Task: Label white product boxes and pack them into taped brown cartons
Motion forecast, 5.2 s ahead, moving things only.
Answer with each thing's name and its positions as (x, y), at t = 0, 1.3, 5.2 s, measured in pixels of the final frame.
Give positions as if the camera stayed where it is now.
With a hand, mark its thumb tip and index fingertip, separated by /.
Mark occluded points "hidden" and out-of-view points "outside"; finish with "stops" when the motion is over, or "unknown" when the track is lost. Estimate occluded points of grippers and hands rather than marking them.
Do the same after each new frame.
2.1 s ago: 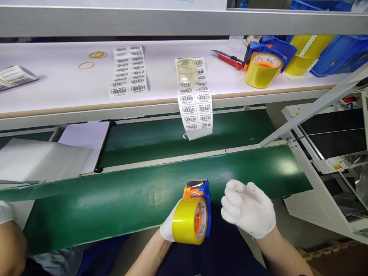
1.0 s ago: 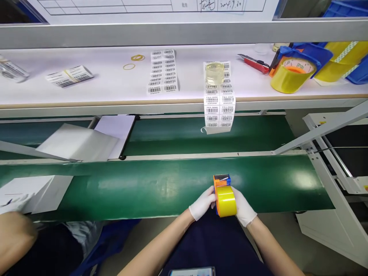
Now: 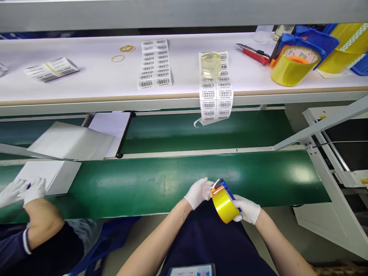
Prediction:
blue and orange tape dispenser with yellow tape: (224, 202) (251, 177) hidden
left hand: (211, 177)/(216, 187) (198, 156)/(198, 157) (173, 195)/(172, 185)
right hand: (227, 207)/(224, 205) (255, 179)/(258, 178) unknown

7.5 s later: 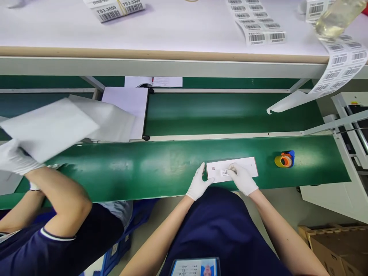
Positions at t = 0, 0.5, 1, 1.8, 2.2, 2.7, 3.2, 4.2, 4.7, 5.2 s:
white product box: (232, 169) (232, 168) (231, 167) (231, 167) (231, 167) (231, 168) (228, 171) (289, 181) stops
small barcode label: (225, 172) (221, 177) (221, 179) (221, 179) (220, 179) (218, 178) stops
small barcode label: hidden hidden hidden hidden hidden hidden hidden hidden outside (357, 117)
long strip of barcode labels: (342, 60) (342, 60) (342, 60) (342, 60) (342, 60) (342, 60) (342, 60) (342, 60) (359, 66) (356, 73)
right hand: (229, 171)/(229, 173) (220, 169)/(220, 172) (220, 169)/(218, 171) (220, 171)/(219, 171) (220, 170)/(219, 171) (204, 161)/(208, 153) (244, 159)/(243, 155) (359, 110)/(351, 104) outside (360, 129)/outside

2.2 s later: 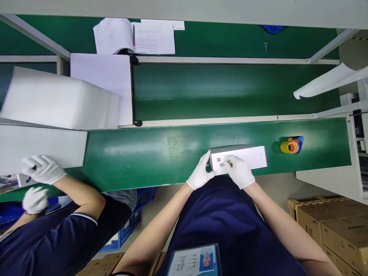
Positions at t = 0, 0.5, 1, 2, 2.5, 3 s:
white product box: (238, 158) (240, 160) (235, 163) (310, 179) stops
long strip of barcode labels: (332, 79) (332, 79) (332, 79) (332, 79) outside outside
right hand: (227, 163)/(226, 162) (209, 153)/(213, 143) (254, 149)/(252, 144) outside outside outside

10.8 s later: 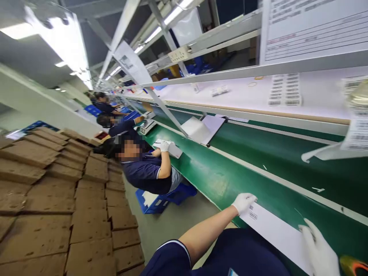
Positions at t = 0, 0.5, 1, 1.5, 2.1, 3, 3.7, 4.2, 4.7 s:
white product box: (276, 232) (265, 224) (271, 229) stops
white product box: (171, 149) (171, 149) (197, 158) (250, 174) (272, 189) (275, 196) stops
small barcode label: (300, 214) (277, 200) (272, 198) (306, 196) (352, 222) (262, 189) (258, 190) stops
left hand: (258, 197)/(257, 201) (222, 177)/(223, 176) (194, 156)/(198, 149) (249, 179)/(251, 172) (265, 201)/(273, 181) (250, 197)/(252, 177) stops
right hand: (304, 229)/(305, 223) (277, 212)/(281, 208) (270, 210)/(276, 208) (301, 197)/(302, 200) (360, 232)/(355, 230) (267, 191)/(266, 193) (262, 191)/(261, 192) stops

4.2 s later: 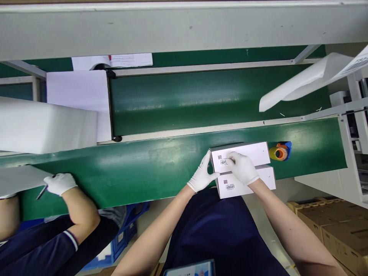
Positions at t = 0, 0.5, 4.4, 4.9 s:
white product box: (246, 183) (246, 183) outside outside
white product box: (240, 157) (240, 157) outside outside
small barcode label: (230, 186) (230, 186) outside outside
small barcode label: (223, 162) (223, 161) outside outside
left hand: (219, 174)/(210, 150) (219, 174)/(210, 150) outside unknown
right hand: (229, 160)/(227, 161) (229, 160)/(228, 161) outside outside

